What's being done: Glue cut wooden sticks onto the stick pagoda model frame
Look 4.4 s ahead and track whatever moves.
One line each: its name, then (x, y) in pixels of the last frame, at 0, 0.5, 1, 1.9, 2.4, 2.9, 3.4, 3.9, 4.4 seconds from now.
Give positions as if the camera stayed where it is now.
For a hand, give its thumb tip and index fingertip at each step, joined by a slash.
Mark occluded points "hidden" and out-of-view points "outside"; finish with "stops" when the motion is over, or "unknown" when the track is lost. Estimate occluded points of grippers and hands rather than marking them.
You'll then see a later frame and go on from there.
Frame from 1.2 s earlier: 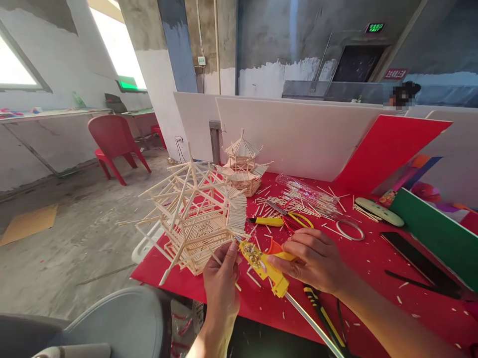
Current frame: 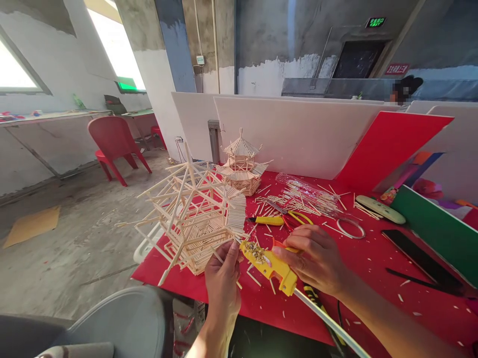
yellow hot glue gun: (270, 266) (275, 231) (267, 229) (270, 234) (270, 234) (268, 235) (268, 232) (272, 231) (279, 230)
left hand: (239, 242)/(238, 247) (240, 241)/(238, 245) (237, 239)/(238, 247) (233, 236)/(237, 251) stops
right hand: (286, 252)/(273, 250) (280, 241)/(283, 217) (274, 234)/(273, 212) (278, 239)/(275, 216) (279, 238)/(274, 217) (278, 237)/(273, 216) (278, 234)/(274, 215) (282, 236)/(278, 212) (285, 236)/(287, 220)

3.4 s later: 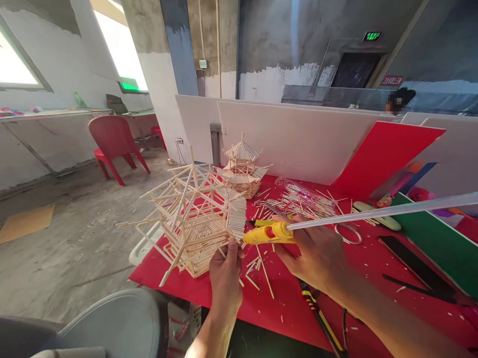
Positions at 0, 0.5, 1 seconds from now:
yellow hot glue gun: (270, 235) (274, 234) (280, 233)
right hand: (279, 238)/(276, 218) (282, 239)/(279, 216) (286, 239)/(288, 223)

